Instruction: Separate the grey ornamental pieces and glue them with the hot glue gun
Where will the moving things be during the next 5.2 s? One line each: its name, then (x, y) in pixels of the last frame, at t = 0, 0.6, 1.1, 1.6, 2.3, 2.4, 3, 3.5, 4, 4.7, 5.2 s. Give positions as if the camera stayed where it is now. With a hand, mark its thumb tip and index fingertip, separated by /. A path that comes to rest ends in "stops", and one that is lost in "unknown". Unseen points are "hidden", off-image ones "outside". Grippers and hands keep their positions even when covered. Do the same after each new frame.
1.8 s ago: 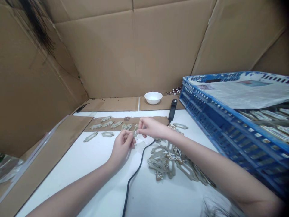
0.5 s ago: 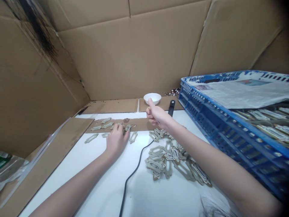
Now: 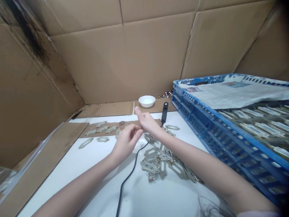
grey ornamental piece: (149, 138) (149, 138) (148, 141) (136, 131) (130, 132) (129, 131) (110, 117) (113, 118) (116, 119) stops
grey ornamental piece: hidden hidden hidden hidden hidden hidden hidden (155, 135) (149, 129) (139, 121) (134, 118)
left hand: (140, 131)/(141, 133) (140, 128)/(139, 132) (144, 141)/(149, 141) (137, 134)/(133, 133) (133, 132)/(132, 128) (132, 132)/(131, 128) (113, 119)/(110, 120) (121, 115)/(120, 118) unknown
right hand: (135, 107)/(143, 121) (134, 127)/(141, 128) (140, 118)/(150, 119) (135, 127)/(143, 124) (132, 130)/(137, 129) (130, 126)/(139, 124) (140, 110)/(138, 110) (142, 109)/(144, 111) (144, 104)/(141, 107) (143, 114)/(144, 118) (138, 113)/(139, 114)

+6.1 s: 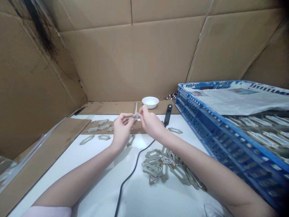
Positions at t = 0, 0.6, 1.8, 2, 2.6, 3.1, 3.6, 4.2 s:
grey ornamental piece: (135, 117) (94, 122) stops
grey ornamental piece: hidden hidden (170, 130) (161, 120) (166, 118) (175, 127) (163, 127) (171, 133)
left hand: (135, 118)/(133, 116) (96, 120)/(91, 123) (167, 139)/(167, 142) (154, 120)/(155, 122) (161, 118)/(161, 118) (166, 128)/(168, 128) (160, 131)/(159, 134) (167, 136)/(167, 139)
right hand: (141, 115)/(140, 114) (153, 99)/(155, 99) (154, 101)/(150, 102) (155, 101)/(154, 106) (170, 117)/(173, 125) (179, 132)/(179, 135) (178, 137)/(177, 139) (176, 138)/(178, 142)

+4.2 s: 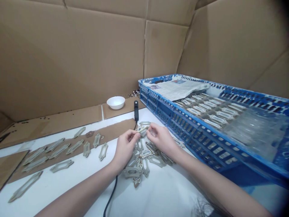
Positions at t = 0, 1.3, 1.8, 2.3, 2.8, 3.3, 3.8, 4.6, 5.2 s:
grey ornamental piece: (142, 131) hidden (112, 126) (112, 126) (112, 126) (113, 126) (127, 124) (142, 133) (124, 124)
left hand: (140, 134)/(141, 136) (122, 126)/(122, 126) unknown
right hand: (148, 132)/(150, 136) (153, 121)/(154, 128) (151, 124)/(153, 133) (150, 126)/(154, 135) (146, 133)/(147, 139) (148, 129)/(151, 136) (148, 130)/(151, 136) (146, 133)/(151, 138) (152, 124)/(153, 134)

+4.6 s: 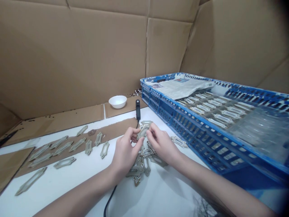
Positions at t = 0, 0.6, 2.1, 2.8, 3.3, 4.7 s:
grey ornamental piece: (143, 132) (125, 123) (111, 125) stops
grey ornamental piece: hidden hidden hidden (135, 147) (135, 140) (143, 140)
left hand: (142, 138)/(141, 133) (125, 126)/(123, 123) (127, 152)/(128, 151) (132, 151)/(133, 145) (131, 144)/(132, 141) (141, 143)/(143, 137)
right hand: (147, 132)/(152, 137) (154, 123)/(154, 133) (147, 134)/(153, 137) (146, 136)/(147, 138) stops

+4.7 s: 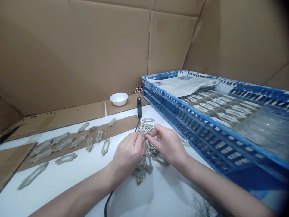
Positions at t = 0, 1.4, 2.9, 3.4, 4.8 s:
grey ornamental piece: (145, 137) (117, 127) stops
grey ornamental piece: hidden hidden (138, 131) (143, 134) (110, 128)
left hand: (143, 141)/(144, 135) (144, 137)/(140, 140) (134, 137)/(135, 142) (141, 133)/(141, 145) (107, 128)/(108, 130)
right hand: (148, 136)/(155, 139) (148, 127)/(149, 129) (145, 135)/(148, 138) (147, 134)/(149, 138) (151, 134)/(153, 131)

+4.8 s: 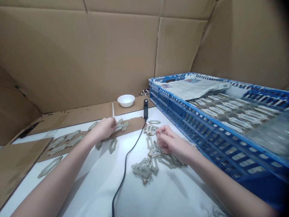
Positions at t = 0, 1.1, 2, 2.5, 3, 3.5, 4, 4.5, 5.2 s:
grey ornamental piece: (141, 171) (143, 168) (151, 132) (150, 128) (102, 114) (107, 122) stops
grey ornamental piece: hidden hidden (142, 162) (142, 162) (142, 162) (142, 162) (141, 152) (140, 153) (131, 141)
left hand: (116, 127)/(116, 129) (136, 173)/(136, 166) (151, 136)/(148, 135) (143, 130)/(142, 129) (99, 116)/(99, 116) (123, 121)/(122, 125) (138, 157)/(139, 152) (142, 156)/(143, 150) (131, 146)/(129, 140)
right hand: (158, 135)/(160, 132) (152, 135)/(152, 134) (155, 136)/(158, 137) (156, 131)/(165, 133) (156, 131)/(154, 134) (153, 129)/(146, 129) (149, 146)/(152, 145) (145, 151)/(149, 153) (152, 132)/(159, 140)

